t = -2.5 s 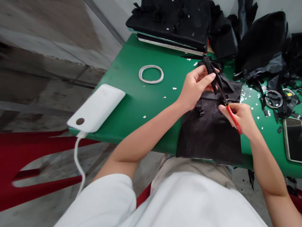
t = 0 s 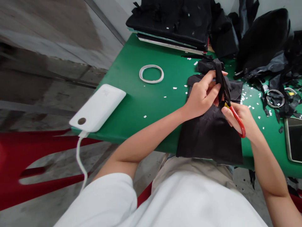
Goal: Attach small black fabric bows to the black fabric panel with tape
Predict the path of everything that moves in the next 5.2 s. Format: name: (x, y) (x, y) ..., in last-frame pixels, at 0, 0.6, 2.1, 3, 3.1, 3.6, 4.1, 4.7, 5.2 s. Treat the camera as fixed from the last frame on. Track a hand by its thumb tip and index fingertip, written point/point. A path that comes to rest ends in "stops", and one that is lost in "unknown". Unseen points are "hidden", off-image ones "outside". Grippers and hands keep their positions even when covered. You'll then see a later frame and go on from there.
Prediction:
black fabric strip: (219, 78) (216, 77) (218, 79) (220, 81) (220, 81) (218, 79) (217, 78) (214, 78) (212, 74)
left hand: (226, 83)/(229, 75) (223, 79)/(222, 75) (221, 80)/(221, 77) (222, 86)/(221, 78) (222, 85)/(221, 77) (221, 84)/(220, 72) (219, 83)/(216, 73) (216, 71)/(210, 80) (212, 70)/(208, 75)
right hand: (219, 107)/(232, 118) (218, 107)/(233, 120) (216, 110)/(228, 117) (225, 106)/(225, 120) (225, 106)/(227, 119) (222, 106)/(227, 121) (220, 106)/(225, 122) (212, 110)/(229, 121) (214, 109)/(229, 121)

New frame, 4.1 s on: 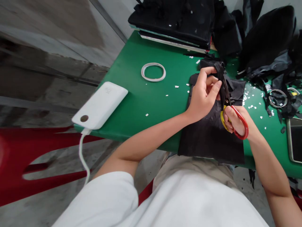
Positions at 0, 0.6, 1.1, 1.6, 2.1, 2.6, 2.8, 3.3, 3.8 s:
black fabric strip: (220, 77) (218, 77) (215, 73) (215, 73) (215, 74) (216, 74) (217, 74) (219, 77) (221, 79)
left hand: (223, 82)/(220, 72) (220, 70)/(213, 79) (216, 68)/(211, 74) (213, 70)/(209, 74) (214, 70)/(207, 74) (215, 71)/(209, 70) (217, 72)/(210, 64) (218, 73)/(215, 70) (219, 75)/(221, 69)
right hand: (223, 106)/(228, 121) (215, 110)/(231, 121) (217, 108)/(232, 120) (214, 110)/(231, 121) (214, 111)/(231, 121) (213, 112)/(232, 120) (213, 112)/(231, 120) (214, 110)/(230, 119) (217, 111)/(227, 119)

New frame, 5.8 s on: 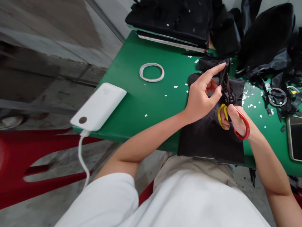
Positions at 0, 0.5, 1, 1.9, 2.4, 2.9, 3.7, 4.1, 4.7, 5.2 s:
black fabric strip: (224, 79) (223, 79) (221, 80) (226, 82) (227, 81) (227, 80) (228, 78) stops
left hand: (225, 86)/(226, 65) (223, 84)/(224, 63) (222, 83)/(222, 60) (229, 93)/(230, 67) (227, 97)/(231, 66) (226, 96)/(230, 65) (224, 99)/(229, 63) (225, 101)/(231, 63) (225, 105)/(230, 67) (222, 104)/(235, 65)

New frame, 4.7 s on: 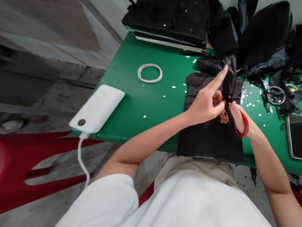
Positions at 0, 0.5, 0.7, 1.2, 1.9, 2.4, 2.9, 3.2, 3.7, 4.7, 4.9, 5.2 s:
red and yellow handled scissors: (230, 98) (229, 98) (228, 98) (229, 97) (226, 100) (224, 100) (225, 101) (228, 101) (228, 101) (228, 98) stops
black fabric strip: (227, 77) (227, 76) (227, 76) (227, 72) (221, 71) (220, 72) (223, 74) (225, 70) (226, 68) (225, 70) (225, 68) (224, 67)
left hand: (223, 104)/(227, 66) (220, 104)/(232, 63) (220, 103)/(232, 63) (222, 105)/(233, 64) (220, 75)/(222, 66) (219, 81)/(221, 63) (224, 87)/(226, 64) (224, 92)/(228, 64) (223, 94)/(227, 64) (223, 95)/(224, 59) (223, 94)/(225, 58) (222, 93)/(226, 57)
right hand: (232, 100)/(223, 115) (228, 100)/(224, 116) (228, 100)/(225, 117) (226, 100)/(230, 118) (218, 107)/(229, 120) (217, 108)/(227, 119) (221, 107)/(224, 118) (224, 106)/(225, 117) (224, 108)/(225, 118) (224, 103)/(228, 120) (224, 103)/(228, 120) (224, 104)/(229, 118)

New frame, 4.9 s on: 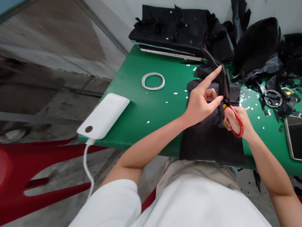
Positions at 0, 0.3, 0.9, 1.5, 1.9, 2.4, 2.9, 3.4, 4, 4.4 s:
black fabric strip: (222, 76) (221, 75) (223, 75) (224, 75) (225, 75) (222, 75) (215, 74) stops
left hand: (222, 99)/(222, 67) (221, 98)/(223, 66) (221, 105)/(224, 72) (221, 107)/(231, 70) (221, 108)/(231, 70) (221, 107)/(229, 66) (219, 83)/(212, 83) (217, 83)/(211, 82) (217, 83)/(216, 82) (218, 84)/(214, 73)
right hand: (223, 107)/(228, 123) (223, 108)/(228, 121) (226, 107)/(225, 120) (226, 107)/(227, 119) (224, 106)/(227, 121) (223, 106)/(228, 122) (214, 112)/(230, 121) (214, 113)/(228, 123) (214, 112)/(227, 123) (216, 111)/(226, 124)

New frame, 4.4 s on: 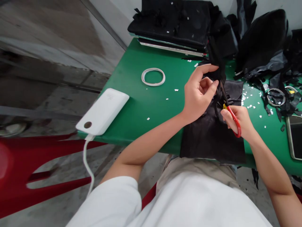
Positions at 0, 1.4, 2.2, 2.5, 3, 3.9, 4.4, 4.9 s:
red and yellow handled scissors: (226, 103) (227, 105) (228, 103) (229, 102) (229, 103) (231, 102) (231, 100) (231, 99)
black fabric strip: (218, 71) (227, 78) (227, 78) (227, 77) (227, 78) (231, 81) stops
left hand: (221, 81)/(218, 69) (224, 93)/(230, 70) (223, 93)/(230, 70) (222, 92)/(230, 69) (223, 93)/(227, 68) (229, 103)/(237, 68) (232, 102)/(235, 66) (227, 101)/(237, 67)
right hand: (219, 109)/(228, 122) (224, 112)/(221, 119) (228, 109)/(221, 119) (227, 107)/(223, 122) (229, 107)/(220, 120) (230, 107)/(223, 117) (228, 105)/(224, 117) (227, 104)/(225, 118)

